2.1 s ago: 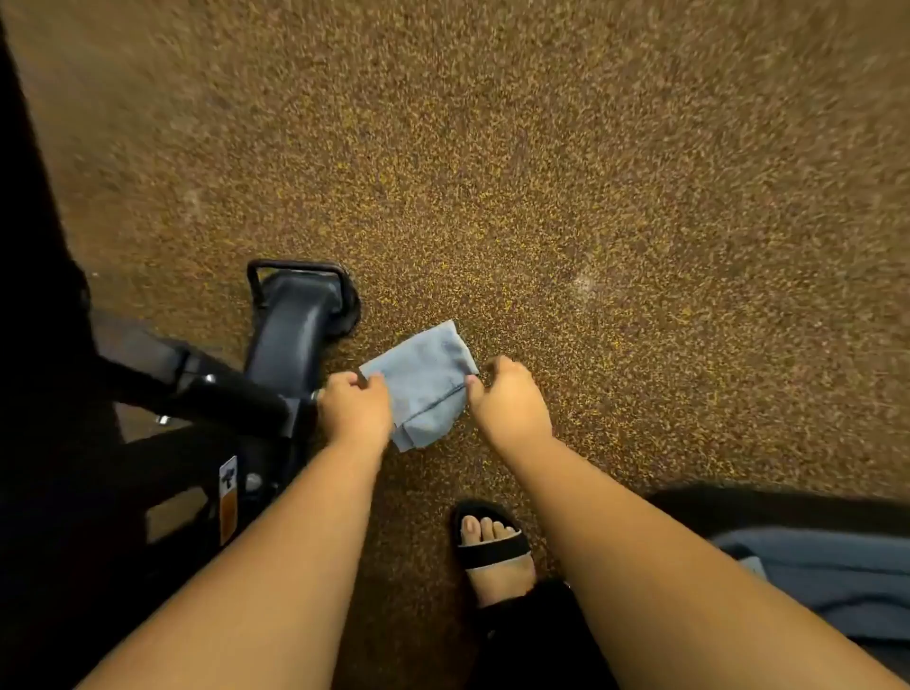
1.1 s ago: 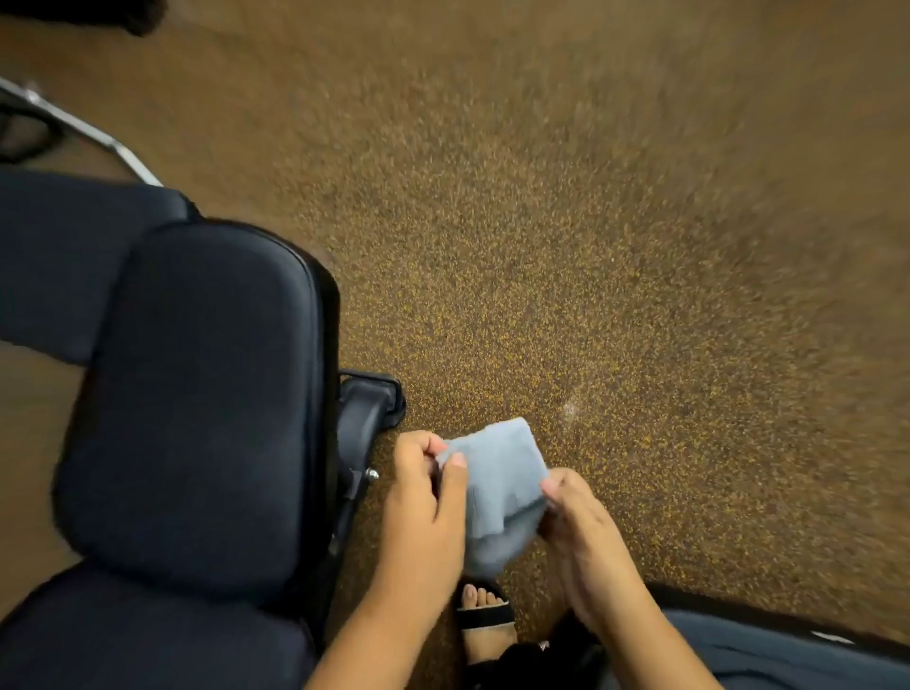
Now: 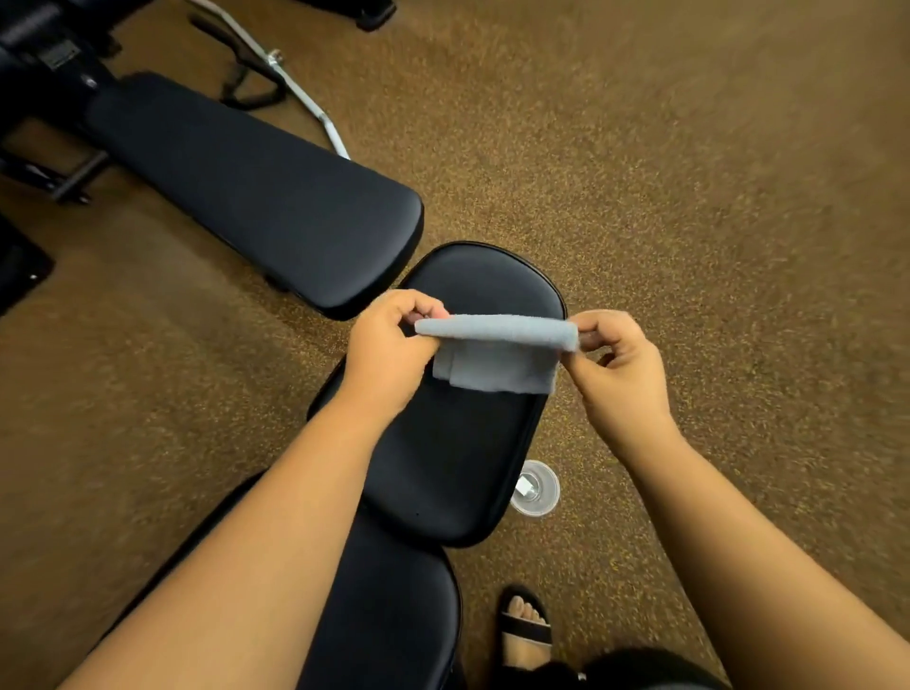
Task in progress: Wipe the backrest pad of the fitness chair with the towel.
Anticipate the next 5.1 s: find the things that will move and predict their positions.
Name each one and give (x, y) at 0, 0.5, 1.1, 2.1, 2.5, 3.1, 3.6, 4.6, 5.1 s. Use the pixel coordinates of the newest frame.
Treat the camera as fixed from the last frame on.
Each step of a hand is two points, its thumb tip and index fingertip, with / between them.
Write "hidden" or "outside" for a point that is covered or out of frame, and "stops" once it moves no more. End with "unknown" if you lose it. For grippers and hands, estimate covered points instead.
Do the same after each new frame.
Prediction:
light blue towel: (496, 349) (474, 367) (466, 331) (456, 326) (479, 279) (482, 302) (487, 325) (380, 331) (383, 316)
left hand: (435, 333)/(446, 323) (413, 368)/(447, 332) (385, 393)/(355, 354) (385, 396)/(355, 356) (385, 396)/(352, 357) (384, 397)/(353, 357) (385, 397)/(353, 358) (324, 429)/(299, 436) (325, 429)/(303, 435)
right hand: (565, 351)/(556, 334) (511, 370)/(488, 342) (452, 363)/(442, 315) (440, 361)/(428, 315) (458, 304)/(467, 257) (469, 332)/(467, 288) (475, 352)/(474, 308) (358, 355)/(359, 336) (339, 342)/(371, 332)

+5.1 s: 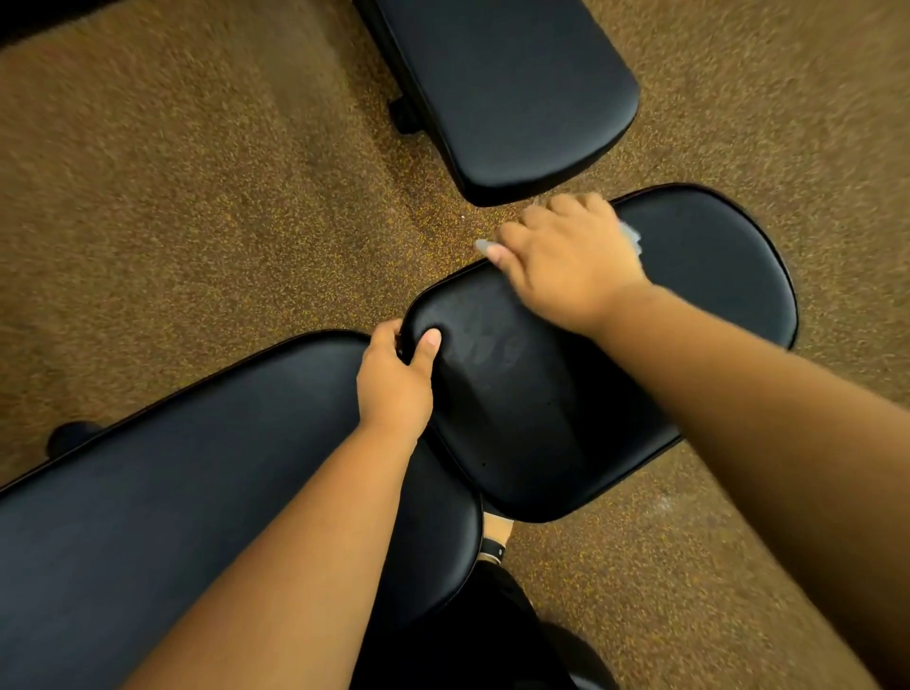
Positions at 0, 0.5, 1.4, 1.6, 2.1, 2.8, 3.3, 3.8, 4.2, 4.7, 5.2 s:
light blue towel: (562, 235) (523, 258) (644, 211) (515, 264) (539, 257) (446, 300) (554, 402) (549, 400) (574, 387) (675, 310) (613, 380)
left hand: (429, 326)/(396, 316) (431, 325)/(404, 318) (407, 357)/(399, 341) (408, 356)/(401, 349) (404, 359)/(406, 362) (344, 350)/(363, 358) (376, 378)/(391, 374) (429, 366)/(407, 362) stops
right hand: (498, 239)/(532, 244) (462, 268)/(491, 270) (558, 187)/(596, 189) (437, 265)/(471, 266) (463, 248)/(496, 258) (425, 326)/(418, 277) (536, 436)/(526, 377) (533, 436)/(521, 379) (541, 423)/(552, 366) (635, 342)/(660, 286) (586, 414)/(600, 358)

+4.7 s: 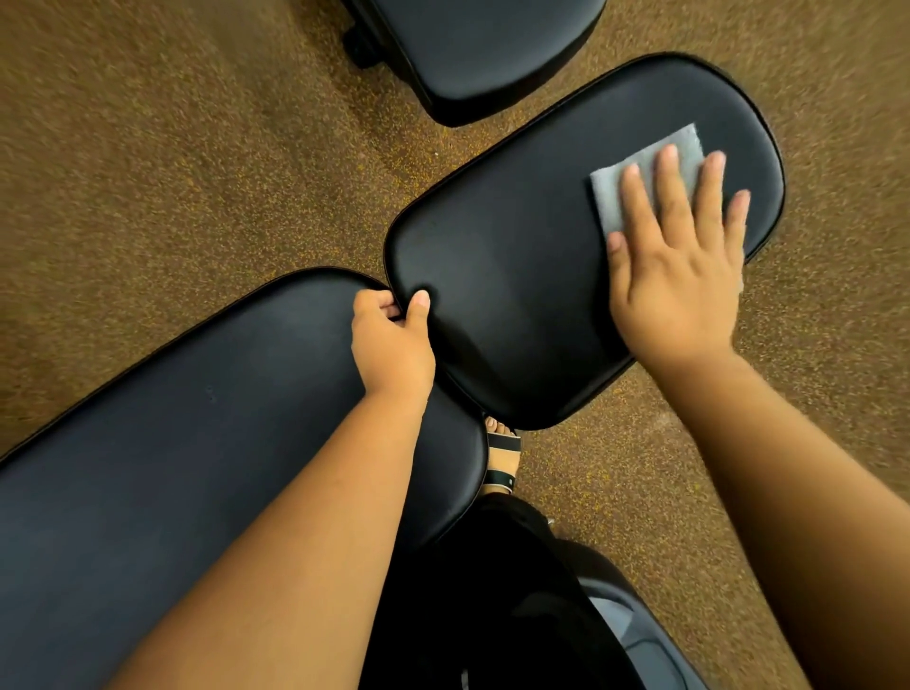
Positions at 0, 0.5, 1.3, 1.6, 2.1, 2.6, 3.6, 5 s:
light blue towel: (658, 192) (601, 276) (726, 273) (621, 353) (706, 280) (776, 153) (721, 80) (509, 285)
left hand: (416, 288)/(391, 290) (418, 289)/(395, 294) (478, 283)/(440, 265) (579, 267)/(527, 218) (613, 254)/(563, 181) (612, 256)/(559, 184) (615, 254)/(561, 186) (417, 271)/(389, 247)
right hand: (620, 231)/(642, 170) (577, 315)/(586, 255) (722, 258)/(763, 271) (621, 354)/(679, 341) (697, 281)/(758, 270) (801, 143)/(781, 154) (719, 98)/(749, 64) (474, 341)/(472, 276)

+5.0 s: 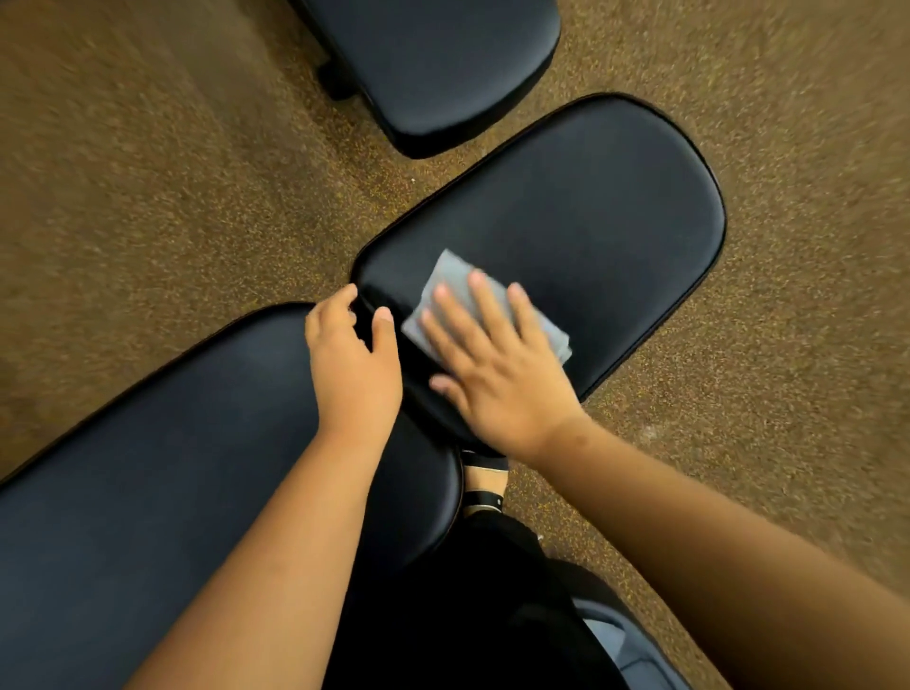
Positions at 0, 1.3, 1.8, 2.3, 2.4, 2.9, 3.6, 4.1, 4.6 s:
light blue towel: (472, 316) (376, 301) (411, 249) (407, 244) (372, 278) (393, 289) (596, 373) (643, 335) (648, 321)
left hand: (380, 307)/(353, 283) (277, 413)/(227, 357) (276, 409)/(224, 355) (280, 407)/(225, 352) (279, 407)/(225, 352) (280, 407)/(230, 354) (401, 360)/(383, 357) (397, 360)/(381, 355) (388, 371)/(379, 356)
right hand: (439, 372)/(436, 309) (359, 342)/(342, 299) (345, 264)/(379, 258) (348, 269)/(378, 246) (349, 334)/(347, 289) (375, 349)/(366, 287) (540, 390)/(609, 361) (608, 337)/(664, 339) (649, 331)/(702, 307)

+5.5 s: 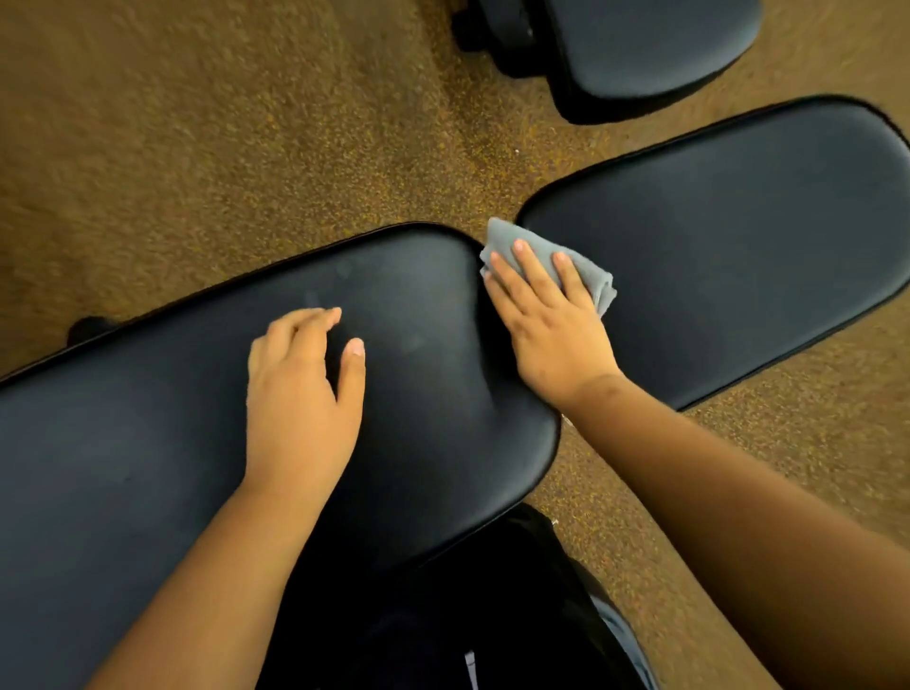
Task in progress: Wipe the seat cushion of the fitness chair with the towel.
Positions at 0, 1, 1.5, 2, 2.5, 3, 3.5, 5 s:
light blue towel: (545, 267) (268, 265) (265, 265) (378, 226) (421, 217) (296, 273) (229, 280) outside
left hand: (352, 342)/(335, 311) (202, 386)/(145, 346) (205, 387)/(145, 346) (206, 386)/(147, 346) (208, 384)/(152, 346) (196, 369)/(140, 325) (191, 366)/(132, 321) outside
right hand: (525, 319)/(506, 274) (253, 241)/(286, 252) (245, 244)/(276, 265) (374, 202)/(393, 215) (430, 206)/(441, 218) (279, 241)/(276, 252) (213, 261)/(248, 272) outside

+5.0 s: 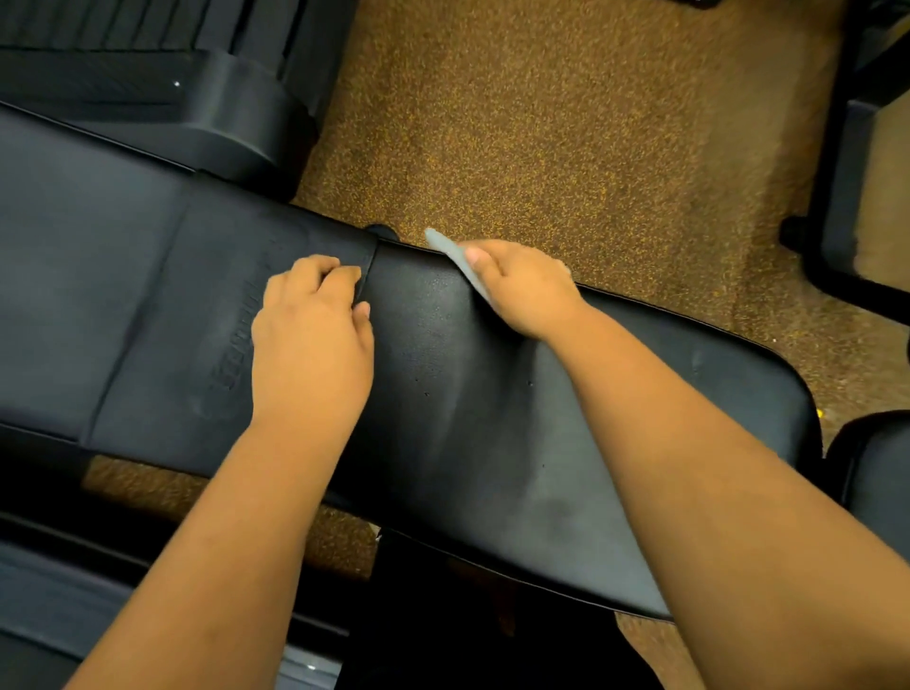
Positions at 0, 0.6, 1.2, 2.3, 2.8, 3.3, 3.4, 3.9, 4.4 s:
light blue towel: (464, 265) (402, 244) (395, 241) (374, 246) (341, 231) (270, 204) (308, 216) (244, 199) (197, 176)
left hand: (356, 305)/(347, 271) (298, 313)/(282, 271) (298, 319)/(282, 277) (299, 321)/(281, 274) (300, 326)/(282, 275) stops
right hand: (473, 247)/(460, 252) (411, 231)/(413, 254) (404, 223)/(409, 246) (371, 220)/(357, 214) (332, 211)/(328, 212) (267, 186)/(273, 190) (304, 200)/(312, 213) (238, 180)/(240, 176) (184, 154)/(209, 179)

